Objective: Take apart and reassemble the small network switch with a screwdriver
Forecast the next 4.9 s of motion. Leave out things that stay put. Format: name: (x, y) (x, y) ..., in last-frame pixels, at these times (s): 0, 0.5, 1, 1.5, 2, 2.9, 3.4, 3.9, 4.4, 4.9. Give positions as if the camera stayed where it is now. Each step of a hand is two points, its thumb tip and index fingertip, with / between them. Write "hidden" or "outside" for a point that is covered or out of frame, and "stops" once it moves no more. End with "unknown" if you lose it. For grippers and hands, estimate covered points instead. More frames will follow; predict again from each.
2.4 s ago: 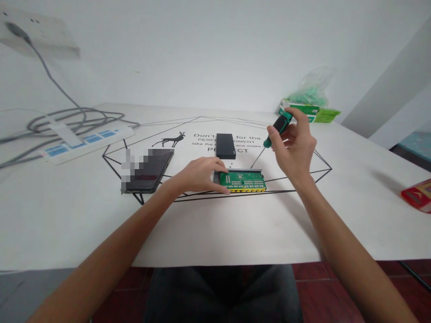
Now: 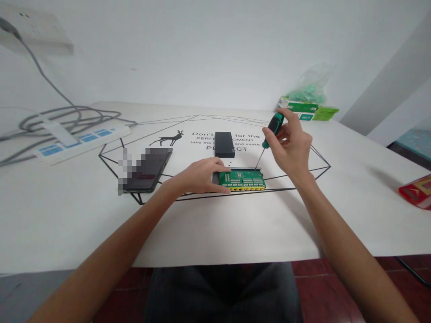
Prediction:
right hand: (264, 131)/(274, 110) (262, 134)/(269, 112) (261, 134)/(268, 113) (269, 130)/(271, 112) (266, 132)/(269, 110) (264, 132)/(268, 112) (264, 134)/(267, 111) (264, 133)/(264, 113) (267, 132)/(268, 108) (267, 132)/(266, 112)

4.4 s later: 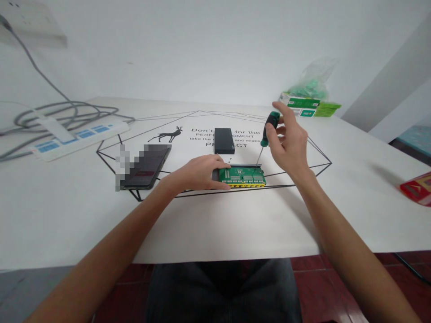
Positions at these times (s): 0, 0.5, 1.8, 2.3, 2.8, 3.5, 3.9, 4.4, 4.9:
right hand: (268, 127)/(270, 103) (267, 127)/(267, 107) (274, 124)/(268, 111) (270, 126)/(267, 109) (269, 127)/(266, 111) (267, 129)/(266, 113) (262, 129)/(265, 113) (263, 130)/(265, 110) (268, 130)/(268, 110)

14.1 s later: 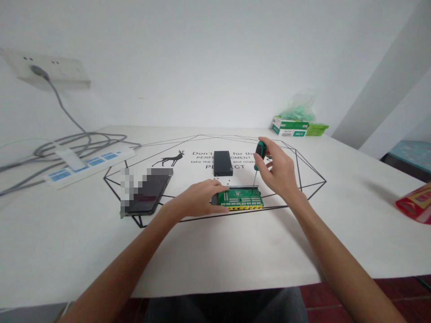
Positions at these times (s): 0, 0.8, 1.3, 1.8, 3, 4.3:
green and black screwdriver: (259, 160) (260, 161) (259, 160) (261, 160) (259, 160) (268, 154)
left hand: (229, 210)/(229, 191) (229, 210)/(229, 190) (229, 211)/(229, 190) (228, 210)/(229, 191) (228, 210)/(230, 190) (232, 214)/(227, 173)
right hand: (257, 156)/(258, 140) (257, 154)/(259, 142) (261, 153)/(257, 140) (261, 153)/(262, 137) (261, 155)/(258, 139) (265, 150)/(273, 135)

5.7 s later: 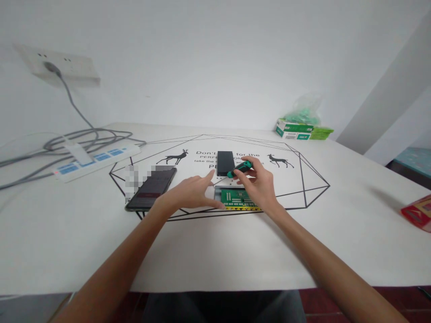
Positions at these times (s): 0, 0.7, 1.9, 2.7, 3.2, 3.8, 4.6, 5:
green and black screwdriver: (237, 170) (246, 163) (246, 163) (249, 163) (244, 166) (243, 167) (233, 161) (230, 160)
tiny black screw: hidden (214, 175) (214, 175) (224, 188) (225, 189) (226, 189) hidden hidden
left hand: (224, 208)/(217, 174) (219, 175)/(215, 179) (213, 175)/(213, 176) (230, 180)/(233, 178) (226, 183)/(235, 182) (227, 184)/(235, 183) (229, 182)/(232, 184) (227, 182)/(232, 184)
right hand: (236, 171)/(240, 160) (250, 160)/(257, 152) (248, 161)/(257, 151) (249, 161)/(257, 147) (243, 165)/(247, 147) (241, 166)/(244, 149) (231, 159)/(230, 144) (223, 157)/(225, 142)

